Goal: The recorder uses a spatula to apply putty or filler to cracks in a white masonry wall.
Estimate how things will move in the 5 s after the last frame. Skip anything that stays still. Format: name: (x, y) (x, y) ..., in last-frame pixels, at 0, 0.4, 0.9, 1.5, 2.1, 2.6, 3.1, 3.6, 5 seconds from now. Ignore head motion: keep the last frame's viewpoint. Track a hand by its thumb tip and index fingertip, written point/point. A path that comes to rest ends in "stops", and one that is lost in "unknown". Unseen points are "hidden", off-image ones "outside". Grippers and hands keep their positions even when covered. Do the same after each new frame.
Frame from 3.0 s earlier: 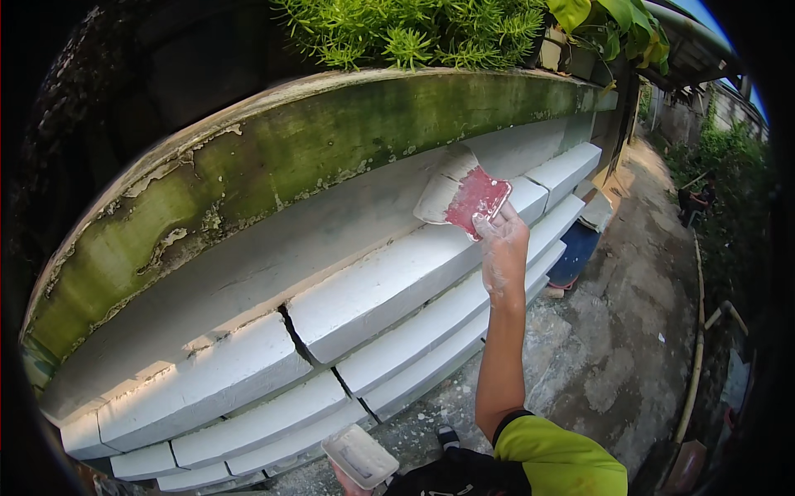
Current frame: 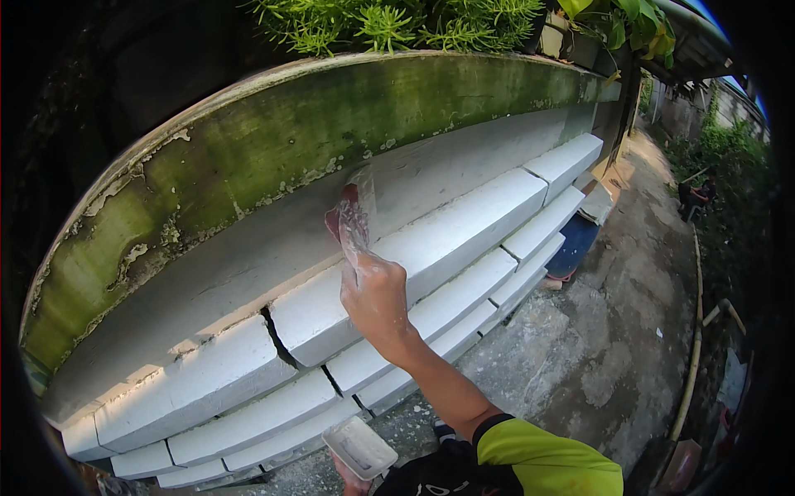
red plastic putty spatula: (354, 213) (467, 164) (433, 185) (333, 222) (275, 236) (396, 181) (371, 231) (312, 364) (360, 429)
rectangular plastic putty tub: (360, 448) (359, 447) (364, 444) (370, 441) (368, 453) (356, 460) (345, 470) (331, 447) (362, 422)
right hand: (359, 266)/(355, 237) (461, 181)/(470, 158) (439, 225)/(445, 189) (365, 262)/(353, 227) (300, 287)/(279, 253) (383, 231)/(397, 193) (373, 263)/(380, 222) (334, 408)/(338, 373) (378, 427)/(361, 410)

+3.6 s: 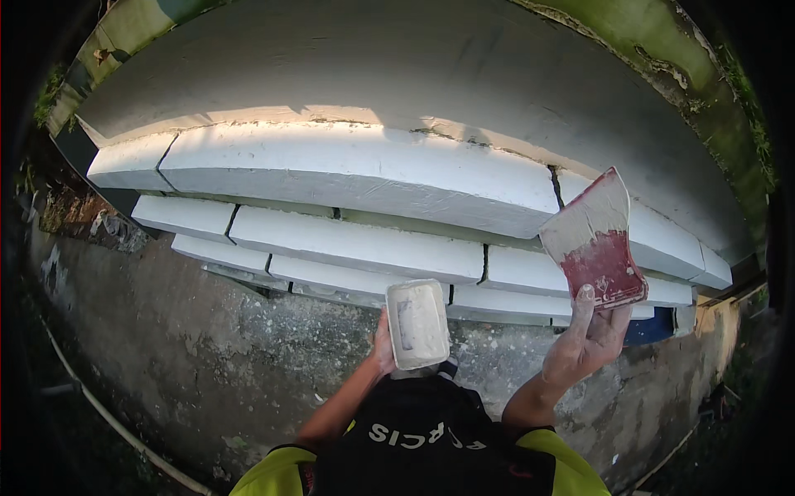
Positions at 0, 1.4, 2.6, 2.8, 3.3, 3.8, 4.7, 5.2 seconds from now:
red plastic putty spatula: (595, 246) (468, 324) (417, 362) (407, 369) (401, 377) (428, 354) (556, 335) (588, 322)
rectangular plastic putty tub: (417, 322) (455, 319) (414, 354) (403, 364) (400, 366) (408, 351) (371, 372) (374, 372)
left hand: (381, 306)/(421, 304) (423, 313)/(445, 305) (383, 352)/(403, 341) (372, 357)/(397, 351) (374, 359)/(399, 352) (374, 341)/(407, 333) (338, 370)/(360, 356) (342, 369)/(365, 356)
right hand: (587, 292)/(605, 267) (484, 333)/(481, 308) (427, 371)/(423, 343) (414, 377)/(416, 348) (407, 395)/(406, 369) (438, 366)/(446, 332) (565, 354)/(568, 321) (594, 349)/(603, 314)

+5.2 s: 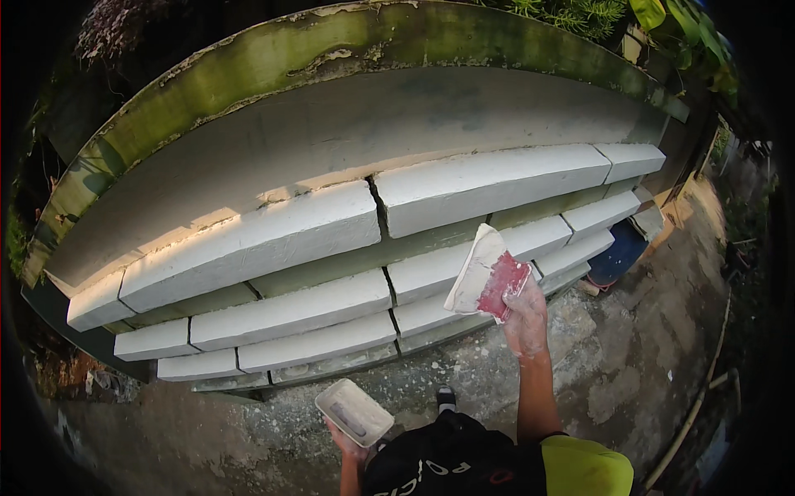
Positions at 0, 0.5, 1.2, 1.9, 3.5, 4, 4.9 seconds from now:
red plastic putty spatula: (489, 277) (459, 103) (473, 98) (457, 99) (415, 122) (421, 116) (471, 135)
rectangular plastic putty tub: (354, 412) (343, 421) (343, 423) (353, 416) hidden hidden (361, 400)
right hand: (507, 296)/(506, 262) (446, 136)/(455, 108) (455, 132)/(458, 116) (437, 134)/(437, 116) (423, 166)/(434, 118) (413, 161)/(414, 127) (454, 160)/(469, 118)

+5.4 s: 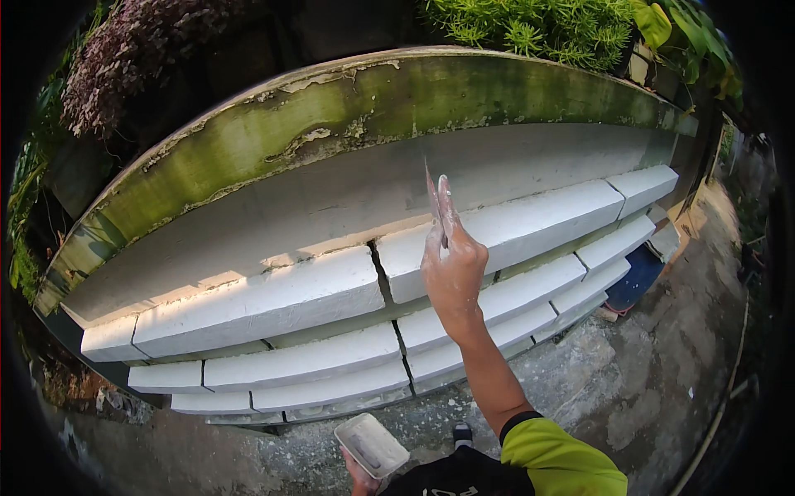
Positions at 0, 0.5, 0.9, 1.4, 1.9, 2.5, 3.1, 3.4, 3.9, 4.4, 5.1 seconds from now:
red plastic putty spatula: (432, 195) (467, 161) (550, 157) (454, 306) (409, 445) (506, 458) (592, 417) (608, 383) (612, 343) (621, 318) (644, 285)
rectangular plastic putty tub: (371, 445) (371, 440) (366, 439) (362, 446) (373, 472) (462, 464) (552, 429) (568, 401) (588, 351) (602, 331) (627, 299)
left hand: (339, 447)/(363, 431) (346, 445)/(361, 433) (353, 441)/(369, 429) (342, 455)/(360, 440) (336, 468)/(361, 456) (440, 453)/(468, 440) (537, 416)/(553, 407) (554, 385)/(568, 381) (574, 337)/(586, 335) (590, 320)/(597, 315) (614, 294)/(617, 291)
right hand: (441, 231)/(453, 182) (451, 207)/(455, 178) (522, 188)/(535, 160) (461, 341)/(461, 322) (416, 460)/(416, 443) (511, 471)/(523, 446) (592, 434)/(601, 414) (608, 397)/(616, 379) (616, 354)/(618, 338) (626, 326)/(624, 311) (648, 291)/(645, 274)

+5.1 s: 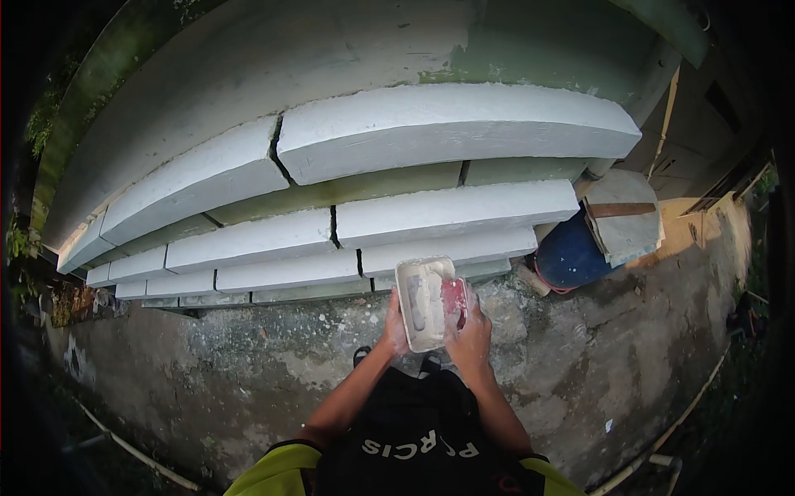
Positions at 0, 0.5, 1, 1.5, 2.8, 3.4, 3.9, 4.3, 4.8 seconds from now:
red plastic putty spatula: (446, 301) (431, 309) (403, 297) (436, 301) (431, 29) (434, 60) (338, 30) (439, 30) (466, 22)
rectangular plastic putty tub: (427, 303) (424, 302) (403, 298) (359, 332) (322, 342) (328, 348) (325, 346) (319, 342) (330, 342)
left hand: (390, 287)/(424, 282) (391, 291)/(424, 286) (363, 290)/(399, 283) (322, 319)/(356, 311) (288, 337)/(318, 323) (295, 341)/(323, 327) (292, 339)/(321, 325) (286, 334)/(316, 321) (295, 333)/(327, 321)
right hand: (451, 314)/(464, 284) (430, 318)/(434, 292) (415, 306)/(415, 281) (451, 311)/(450, 283) (456, 62)/(415, 32) (463, 99)/(432, 59) (355, 86)/(348, 37) (415, 76)/(426, 39) (435, 67)/(443, 33)

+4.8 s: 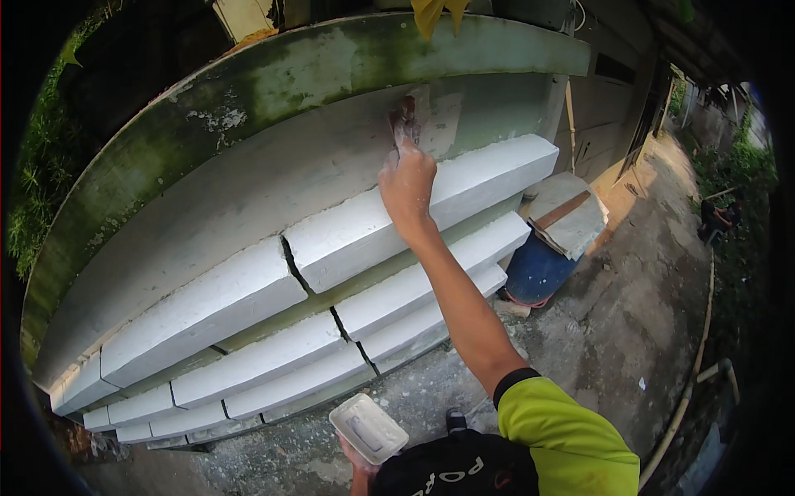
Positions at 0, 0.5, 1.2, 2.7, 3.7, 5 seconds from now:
red plastic putty spatula: (407, 119) (445, 100) (318, 134) (389, 145) (394, 353) (412, 385)
rectangular plastic putty tub: (369, 428) (371, 431) (375, 435) hidden (371, 391) (400, 387)
right hand: (393, 164)/(392, 133) (423, 143)/(425, 112) (330, 181)/(308, 151) (433, 166)/(399, 154) (421, 350)/(417, 332) (434, 383)/(421, 368)

